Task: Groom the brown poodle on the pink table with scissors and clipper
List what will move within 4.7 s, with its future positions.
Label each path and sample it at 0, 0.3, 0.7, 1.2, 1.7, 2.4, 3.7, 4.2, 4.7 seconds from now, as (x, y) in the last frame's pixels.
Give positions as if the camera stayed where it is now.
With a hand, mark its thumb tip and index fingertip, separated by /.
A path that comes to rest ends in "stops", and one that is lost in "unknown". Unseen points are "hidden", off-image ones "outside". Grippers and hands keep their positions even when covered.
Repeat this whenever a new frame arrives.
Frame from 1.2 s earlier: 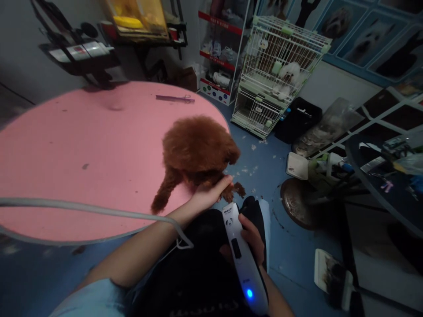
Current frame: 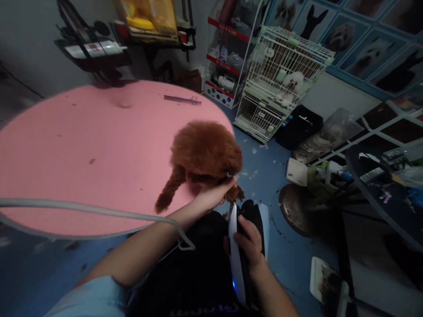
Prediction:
white electric pet clipper: (237, 254) (237, 251) (238, 248) (259, 227) (254, 250) (246, 244) hidden (243, 240) (265, 225)
brown poodle: (202, 158) (201, 158) (201, 157) (198, 156) (195, 154) (194, 152) (193, 150) (191, 150) (198, 156)

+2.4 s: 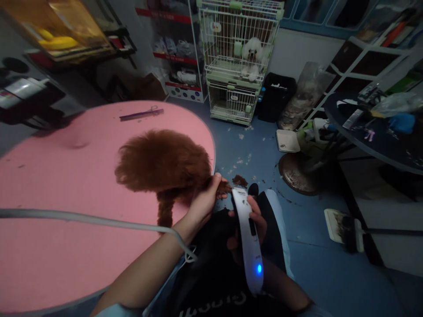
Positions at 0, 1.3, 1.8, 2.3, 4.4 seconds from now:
white electric pet clipper: (249, 238) hidden (245, 235) (264, 211) (261, 234)

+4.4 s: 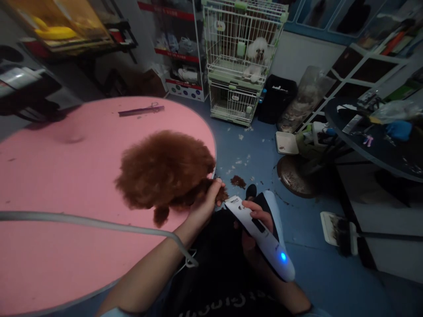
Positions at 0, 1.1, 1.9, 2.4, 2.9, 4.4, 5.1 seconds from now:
white electric pet clipper: (262, 236) (247, 250) (258, 213) (241, 218) hidden (236, 206) (248, 229)
brown poodle: (167, 173) (185, 169) (186, 170) (187, 166) (185, 170) stops
left hand: (219, 178)/(222, 186) (221, 183)/(218, 192) (219, 186)/(216, 199) (215, 184)/(217, 192) (214, 204)/(212, 203) (196, 188)/(191, 188) (200, 189)/(197, 189)
right hand: (244, 238)/(253, 216) (232, 241)/(237, 233) (247, 210)/(249, 202) (234, 222)/(224, 211) unknown

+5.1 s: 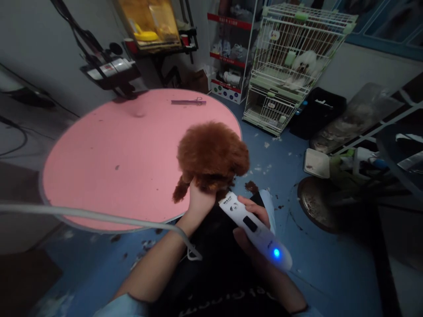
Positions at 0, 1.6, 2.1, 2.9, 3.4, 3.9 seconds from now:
white electric pet clipper: (255, 230) hidden (227, 241) (229, 234) (228, 232) (244, 221)
brown poodle: (210, 159) (211, 164) (213, 163) (210, 155) (206, 157) (213, 146)
left hand: (219, 178)/(217, 178) (220, 183)/(218, 187) (224, 177)/(222, 185) (225, 170)/(224, 177) (225, 169)/(224, 177) (219, 167)/(213, 175)

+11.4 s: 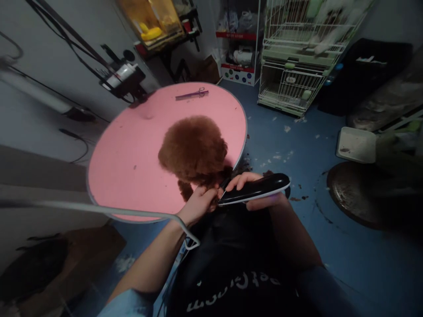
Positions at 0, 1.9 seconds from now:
brown poodle: (194, 153) (185, 155)
left hand: (222, 190)/(218, 197) (181, 171)/(178, 174)

